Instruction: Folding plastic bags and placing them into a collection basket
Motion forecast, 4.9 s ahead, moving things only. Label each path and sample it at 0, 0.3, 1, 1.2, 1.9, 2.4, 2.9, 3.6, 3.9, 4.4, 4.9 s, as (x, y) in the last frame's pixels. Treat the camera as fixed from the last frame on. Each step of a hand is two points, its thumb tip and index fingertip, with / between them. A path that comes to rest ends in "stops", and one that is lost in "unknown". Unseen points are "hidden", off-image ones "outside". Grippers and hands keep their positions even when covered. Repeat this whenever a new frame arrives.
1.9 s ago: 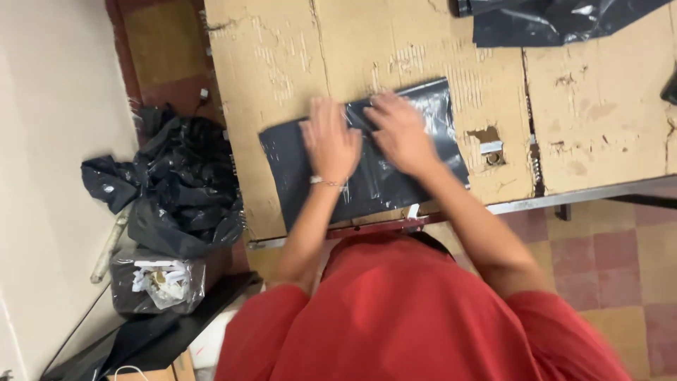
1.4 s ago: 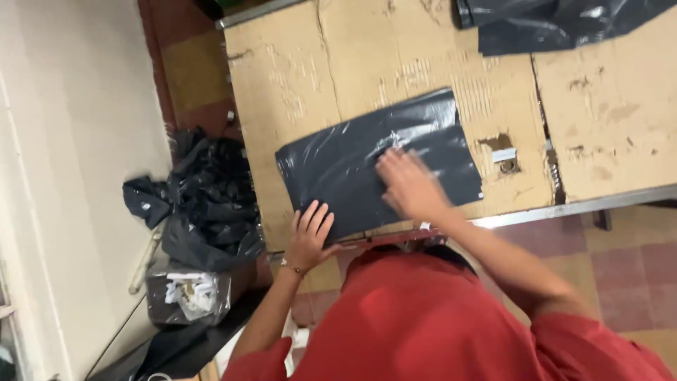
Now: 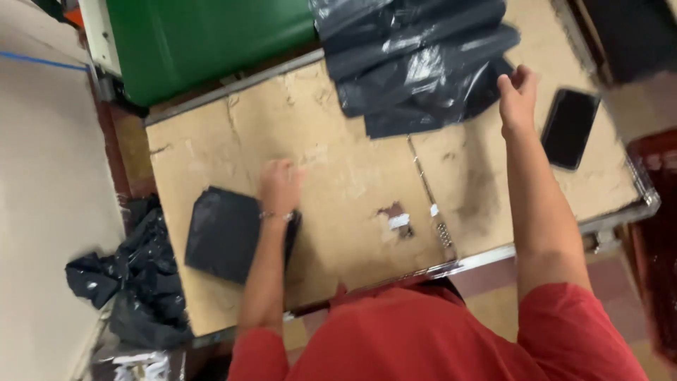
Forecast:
black plastic bag: (418, 58) (414, 31) (418, 125) (424, 142) (441, 112) (404, 94) (405, 99) (421, 141) (424, 146) (429, 158) (465, 153)
left hand: (297, 171)/(288, 164) (354, 98)/(345, 112) (342, 203)/(319, 187) (360, 239)/(354, 214) (323, 101)/(319, 101) (319, 84)/(300, 82) (435, 120)/(423, 96) (313, 115)/(334, 116) (354, 157)/(333, 140) (431, 237)/(425, 232) (422, 138)/(408, 150)
right hand: (500, 78)/(511, 69) (499, 38)/(514, 23) (514, 183)/(504, 166) (505, 221)/(501, 207) (568, 38)/(582, 42) (467, 13)/(470, 8) (437, 16)/outside (505, 148)/(508, 151) (510, 177)/(509, 165) (424, 231)/(409, 205) (498, 183)/(484, 185)

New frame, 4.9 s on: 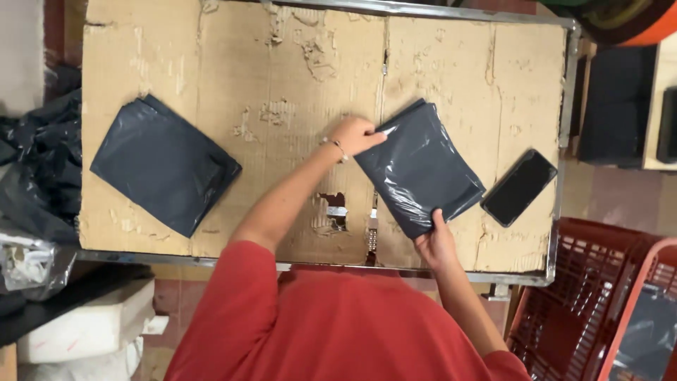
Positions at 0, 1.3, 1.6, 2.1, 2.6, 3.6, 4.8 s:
black plastic bag: (165, 165) (165, 165) (166, 175) (277, 255) (653, 351) hidden hidden
black plastic bag: (420, 167) (178, 156) (178, 166) (293, 228) (659, 345) hidden hidden
black plastic bag: hidden hidden hidden (221, 15) (221, 15) (221, 15) (248, 64)
black plastic bag: hidden hidden hidden outside outside (407, 14) (395, 12)
left hand: (389, 135)/(371, 140) (134, 123)/(119, 119) (160, 133)/(145, 118) (278, 215)/(233, 169) (403, 278)/(409, 280) (228, 264)/(236, 264) (95, 158)/(128, 157)
right hand: (436, 207)/(425, 202) (210, 180)/(222, 167) (220, 177)/(240, 145) (329, 229)/(330, 228) outside/(639, 377) (309, 103)/(324, 87) (286, 170)/(296, 157)

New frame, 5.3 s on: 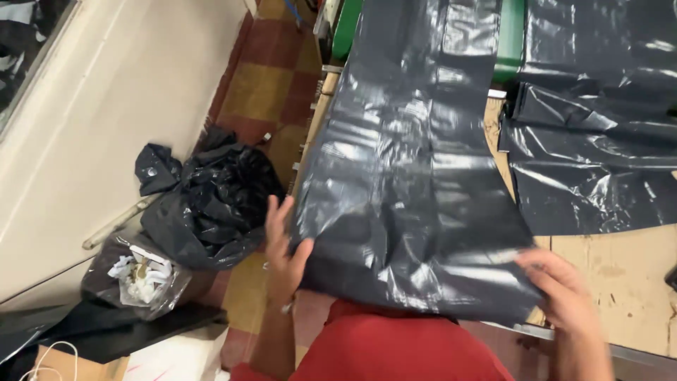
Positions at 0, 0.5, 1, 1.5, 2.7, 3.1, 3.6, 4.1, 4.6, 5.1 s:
black plastic bag: (407, 159) (430, 177) (400, 165) (401, 162) (404, 186) (404, 192) (397, 209) (417, 210) (374, 206) (374, 206)
black plastic bag: (598, 116) (598, 116) (598, 116) (598, 116) (598, 116) (598, 116) (598, 116) (598, 116) (598, 116) (619, 136)
left hand: (308, 240)/(293, 205) (303, 143)/(315, 138) (334, 138)/(328, 137) (422, 164)/(417, 140) (362, 151)/(356, 134) (373, 203)/(360, 169) (381, 272)/(372, 267) (374, 202)/(366, 202) (433, 184)/(423, 169) (505, 161)/(492, 159)
right hand: (524, 262)/(517, 255) (579, 186)/(574, 170) (482, 109)/(486, 111) (462, 91)/(490, 91) (454, 195)/(452, 177) (441, 177)/(464, 151) (378, 265)/(375, 247) (446, 239)/(434, 243) (650, 208)/(665, 206) (668, 172)/(668, 173)

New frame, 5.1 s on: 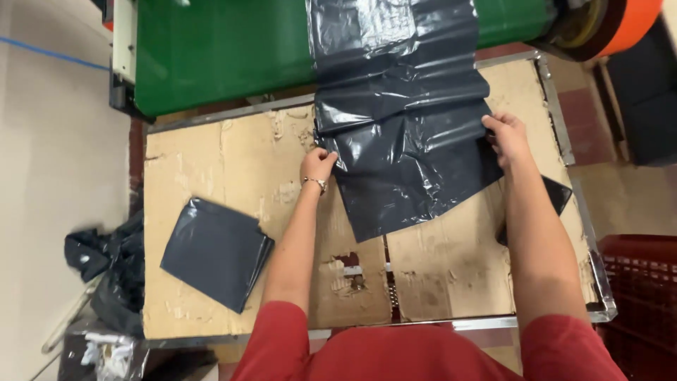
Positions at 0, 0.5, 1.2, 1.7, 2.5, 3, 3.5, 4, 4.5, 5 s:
black plastic bag: (404, 106) (401, 136) (375, 248) (389, 166) (380, 174) (371, 176) (376, 183) (377, 201) (386, 228) (383, 232)
left hand: (337, 154)/(329, 155) (344, 196)/(339, 194) (293, 340)/(301, 324) (282, 172)/(285, 167) (313, 261)/(310, 262) (366, 228)/(348, 201) (390, 196)/(383, 173) (299, 146)/(346, 150) (321, 214)/(300, 193) (340, 292)/(336, 293)
right hand: (479, 117)/(484, 115) (469, 186)/(472, 182) (518, 340)/(531, 303) (542, 138)/(527, 133) (472, 244)/(475, 226) (414, 210)/(420, 182) (416, 108)/(447, 81) (441, 170)/(449, 134) (465, 251)/(456, 251) (373, 305)/(363, 254)

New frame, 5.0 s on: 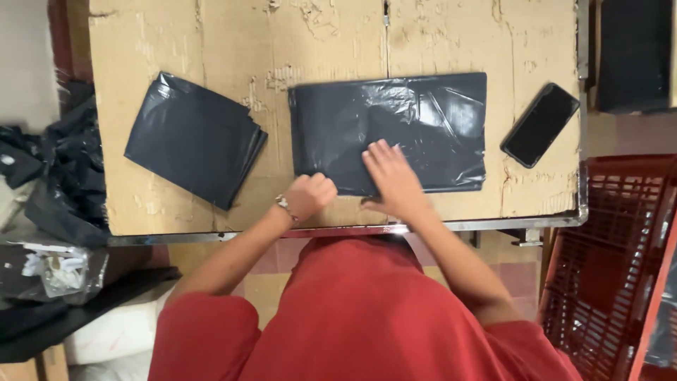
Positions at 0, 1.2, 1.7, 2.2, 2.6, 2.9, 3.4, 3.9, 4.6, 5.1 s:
black plastic bag: (195, 139) (195, 139) (195, 139) (241, 164) (462, 192) outside outside hidden hidden hidden
black plastic bag: (388, 134) (441, 166) (198, 141) (248, 158) (468, 187) outside outside hidden hidden hidden
left hand: (334, 197)/(330, 198) (405, 163)/(386, 151) (158, 116)/(135, 118) (213, 154)/(200, 127) (371, 226)/(362, 201) (419, 214)/(414, 202) (375, 207)/(376, 200) (269, 193)/(269, 184) (233, 15)/(232, 19) outside
right hand: (369, 209)/(366, 155) (447, 176)/(451, 166) (236, 163)/(245, 153) (261, 161)/(279, 106) (505, 229)/(505, 228) outside (676, 281)/outside (434, 137)/(452, 120) (384, 5)/(390, 9) outside

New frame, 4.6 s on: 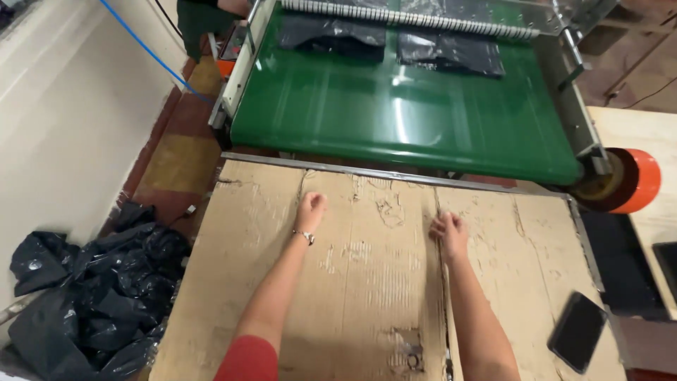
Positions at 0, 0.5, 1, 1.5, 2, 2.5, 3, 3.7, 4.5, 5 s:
black plastic bag: (332, 34) (324, 96) (296, 201) (290, 278) (305, 229) (294, 235) (298, 237) (307, 263) (309, 290) (311, 319)
black plastic bag: (450, 51) (454, 103) (460, 203) stops
left hand: (325, 195)/(321, 196) (287, 155)/(300, 162) (270, 320)/(267, 299) (250, 285)/(255, 280) (241, 307)/(224, 311) (234, 318)/(224, 320) (322, 261)/(314, 236) (242, 209)/(279, 219) (298, 307)/(287, 271) outside
right hand: (445, 211)/(446, 213) (471, 171)/(457, 184) (383, 305)/(400, 282) (411, 316)/(415, 314) (380, 295)/(400, 276) (384, 308)/(389, 284) (342, 214)/(344, 201) (362, 231)/(367, 226) (316, 279)/(325, 246) outside/(283, 358)

